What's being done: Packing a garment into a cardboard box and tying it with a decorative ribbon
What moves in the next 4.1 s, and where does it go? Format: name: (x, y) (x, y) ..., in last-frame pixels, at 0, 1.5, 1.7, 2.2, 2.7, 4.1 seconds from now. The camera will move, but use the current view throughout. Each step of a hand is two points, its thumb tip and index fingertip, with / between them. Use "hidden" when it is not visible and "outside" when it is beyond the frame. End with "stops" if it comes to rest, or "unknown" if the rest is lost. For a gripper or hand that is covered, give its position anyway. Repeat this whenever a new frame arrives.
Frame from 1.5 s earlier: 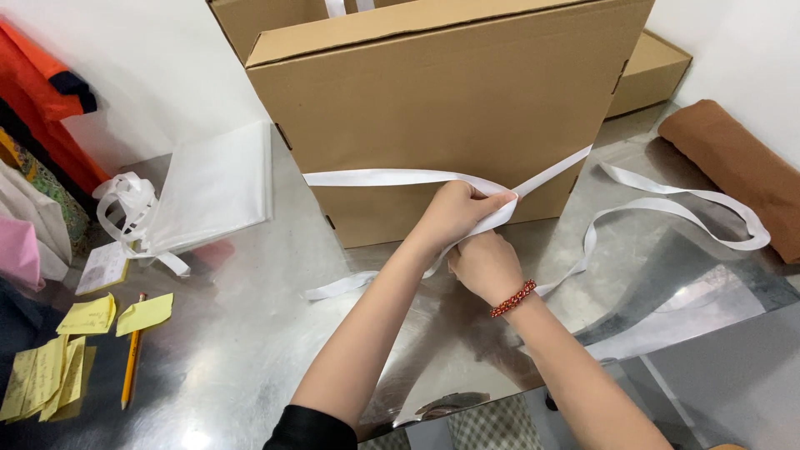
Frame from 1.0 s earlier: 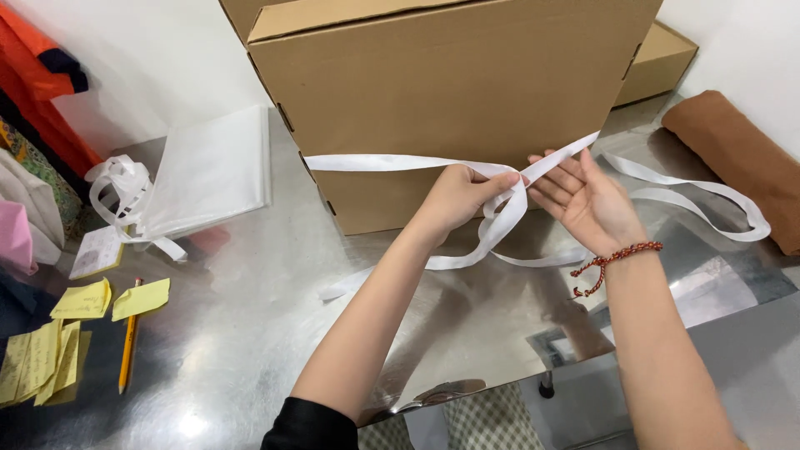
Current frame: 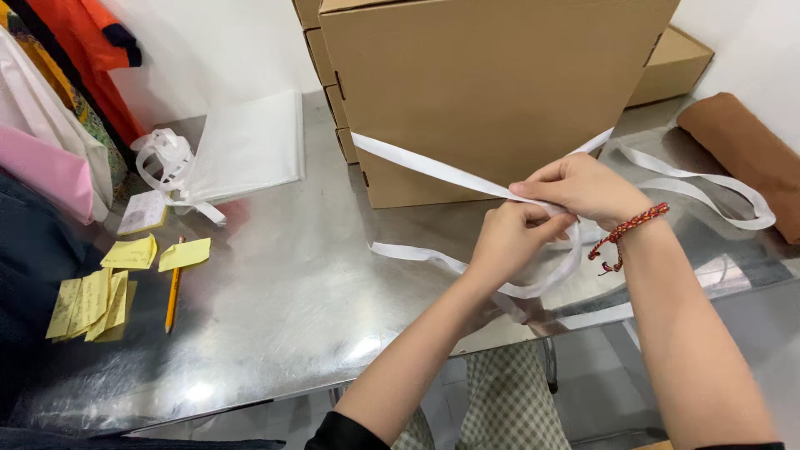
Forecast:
long white ribbon: (556, 210) (513, 188) (513, 180) (533, 190) (533, 188) (509, 166)
left hand: (568, 218)/(560, 241) (500, 168)/(501, 168) (514, 168)/(513, 169) (554, 193)/(546, 183) (511, 191)/(509, 172) (479, 165)/(480, 182)
right hand: (510, 187)/(528, 213) (526, 174)/(515, 200) (521, 176)/(515, 204) (527, 168)/(522, 177) (520, 178)/(516, 176) (531, 164)/(535, 176)

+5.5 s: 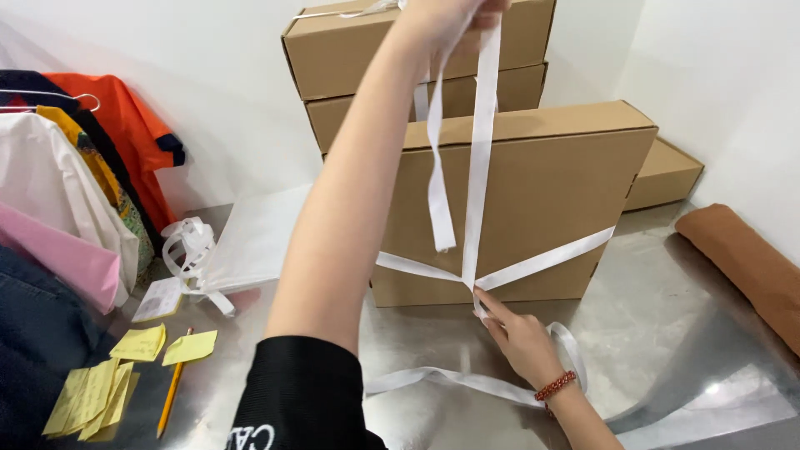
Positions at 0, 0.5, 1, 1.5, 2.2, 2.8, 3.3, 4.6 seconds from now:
long white ribbon: (472, 284) (466, 274) (456, 278) (460, 277) (455, 271) (454, 281) (446, 286) (467, 258)
left hand: (500, 4)/(508, 17) (467, 82)/(448, 121) (478, 164)/(495, 142) (476, 130)/(468, 138) (484, 97)/(468, 94) (453, 208)/(423, 253) (429, 279)/(446, 270) (457, 228)/(466, 226)
right hand: (488, 320)/(477, 287) (494, 317)/(480, 283) (484, 316)/(473, 284) (483, 317)/(472, 285) (482, 314)/(471, 283) (492, 315)/(481, 277) (491, 324)/(485, 282) (533, 276)/(541, 225)

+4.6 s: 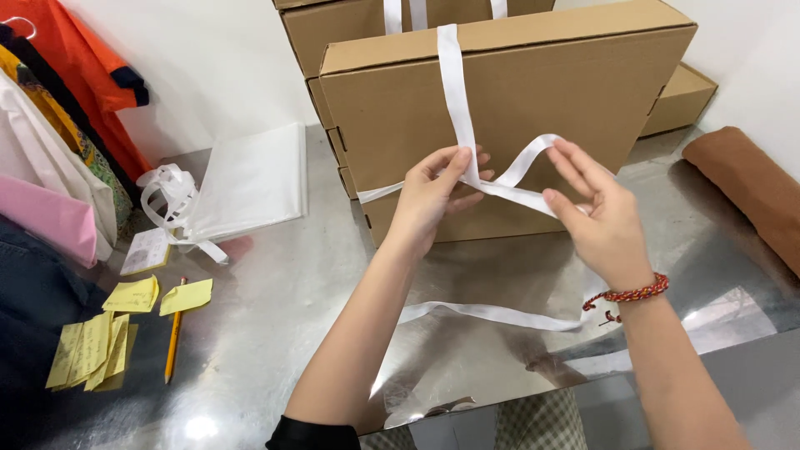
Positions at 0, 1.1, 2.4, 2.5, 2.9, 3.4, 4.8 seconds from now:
flat brown cardboard box: (498, 125) (498, 125) (498, 125) (498, 125) (498, 116) (500, 116) (418, 181)
long white ribbon: (478, 183) (491, 193) (483, 175) (484, 173) (484, 174) (478, 182) (342, 264)
left hand: (467, 148)/(475, 148) (501, 66)/(484, 75) (474, 27)/(469, 32) (476, 32)/(470, 6) (531, 43)/(490, 31) (504, 99)/(485, 23) (282, 174)/(297, 36)
right hand: (548, 198)/(559, 141) (485, 268)/(482, 278) (463, 246)/(465, 256) (465, 246)/(466, 255) (469, 243)/(470, 251) (468, 245)/(465, 251) (425, 136)/(418, 140)

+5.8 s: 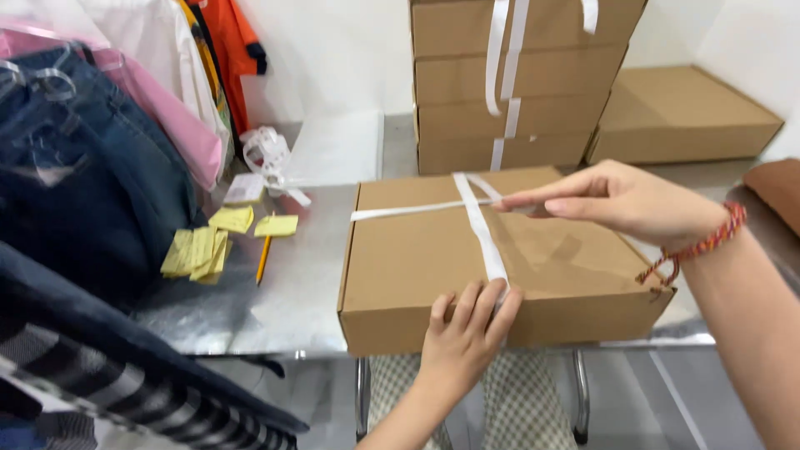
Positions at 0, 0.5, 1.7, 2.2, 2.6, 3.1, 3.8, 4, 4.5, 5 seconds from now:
long white ribbon: (475, 212) (486, 266) (480, 211) (478, 210) (476, 216) (477, 216) (475, 218) (471, 219) (474, 217) (473, 239)
left hand: (498, 305)/(514, 290) (502, 325)/(499, 292) (477, 194)/(460, 168) (468, 200)/(458, 176) (465, 195)/(454, 178) (462, 198)/(440, 171) (439, 148)/(448, 137) (437, 150)/(435, 142) (461, 202)/(435, 212) (465, 235)/(448, 217)
right hand: (550, 208)/(506, 207) (542, 381)/(515, 383) (467, 173)/(465, 148) (471, 173)/(461, 161) (478, 166)/(467, 168) (477, 152)/(464, 150) (474, 174)/(467, 167) (483, 178)/(466, 160) (481, 191)/(505, 207) (484, 276)/(492, 267)

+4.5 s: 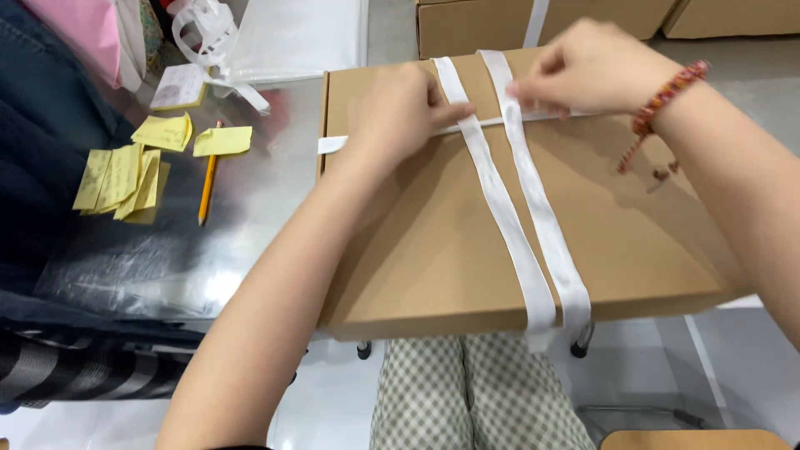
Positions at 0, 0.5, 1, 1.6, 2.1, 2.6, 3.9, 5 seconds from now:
flat brown cardboard box: (525, 194) (525, 194) (525, 194) (511, 193) (511, 199) (506, 204) (506, 204) (516, 207)
long white ribbon: (495, 138) (491, 172) (483, 153) (480, 141) (480, 141) (481, 155) (493, 172) (493, 148)
left hand: (475, 111)/(435, 128) (478, 162)/(454, 134) (466, 115)/(459, 118) (328, 196)/(317, 152) (320, 203)/(311, 161) (298, 159)/(305, 171) (410, 191)/(396, 195) (305, 227)/(292, 185)
right hand: (507, 92)/(541, 119) (502, 226)/(514, 210) (501, 214)/(512, 162) (654, 156)/(668, 97) (672, 172)/(658, 138) (649, 146)/(647, 116) (620, 154)/(605, 147) (726, 121)/(723, 121)

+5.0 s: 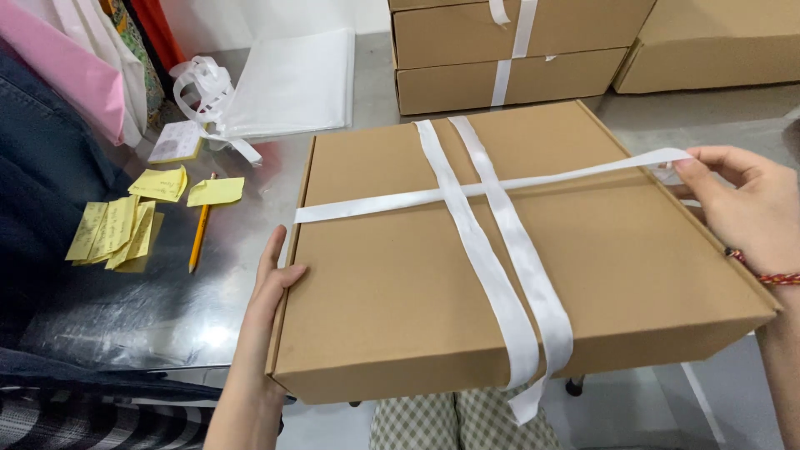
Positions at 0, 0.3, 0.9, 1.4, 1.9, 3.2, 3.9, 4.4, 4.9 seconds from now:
flat brown cardboard box: (494, 244) (485, 245) (474, 244) (472, 243) (470, 250) (456, 22) stops
long white ribbon: (472, 190) (468, 191) (462, 202) (465, 205) (454, 207) (420, 98) (432, 113) (417, 106) (416, 111)
left hand: (298, 268)/(285, 228) (293, 265)/(317, 227) (291, 272)/(309, 228) (288, 271)/(310, 229) (277, 275)/(299, 241) (290, 65)/(295, 52) (424, 89)/(410, 110) (415, 127)/(412, 119) (424, 120)/(430, 115)
right hand: (674, 163)/(672, 163) (670, 164)/(656, 171) (657, 203)/(650, 182) (678, 189)/(666, 193) (649, 221)/(629, 217) (580, 85)/(587, 72) (581, 95)/(557, 80) (564, 96)/(547, 82) (538, 112)/(518, 101)

